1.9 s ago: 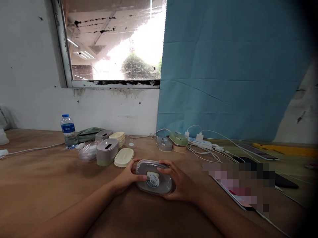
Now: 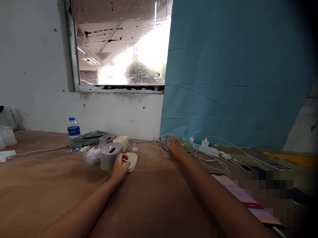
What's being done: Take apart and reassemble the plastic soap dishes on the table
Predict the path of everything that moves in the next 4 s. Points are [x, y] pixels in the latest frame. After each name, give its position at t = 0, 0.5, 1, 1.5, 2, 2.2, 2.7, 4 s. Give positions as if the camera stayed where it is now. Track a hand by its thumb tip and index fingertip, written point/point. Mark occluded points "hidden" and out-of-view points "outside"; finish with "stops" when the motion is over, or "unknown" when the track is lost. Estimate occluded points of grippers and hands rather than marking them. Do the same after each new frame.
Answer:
cream soap dish base: [130, 161] [130, 162] [130, 161] [130, 162] [130, 161] [130, 162] [162, 186] [160, 193]
mauve slotted soap dish insert: [111, 153] [111, 153] [111, 153] [111, 153] [111, 153] [111, 153] [111, 153] [157, 180]
left hand: [129, 162]/[128, 159] [129, 163]/[129, 160] [129, 165]/[131, 162] [128, 168]/[131, 165] [128, 170]/[132, 165] [129, 171]/[133, 166] [145, 188]/[152, 187] [147, 188]/[150, 180]
right hand: [172, 152]/[164, 143] [167, 153]/[162, 152] [165, 152]/[160, 151] [178, 154]/[196, 147] unknown

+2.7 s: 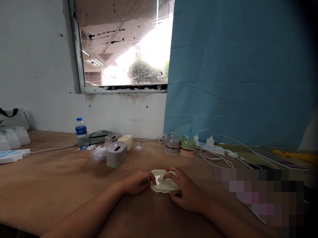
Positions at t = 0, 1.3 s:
cream soap dish base: [164, 181] [162, 188]
mauve slotted soap dish insert: [116, 151] [161, 177]
left hand: [148, 184]/[155, 183] [150, 184]/[153, 177]
right hand: [174, 191]/[164, 178] [172, 199]/[166, 167]

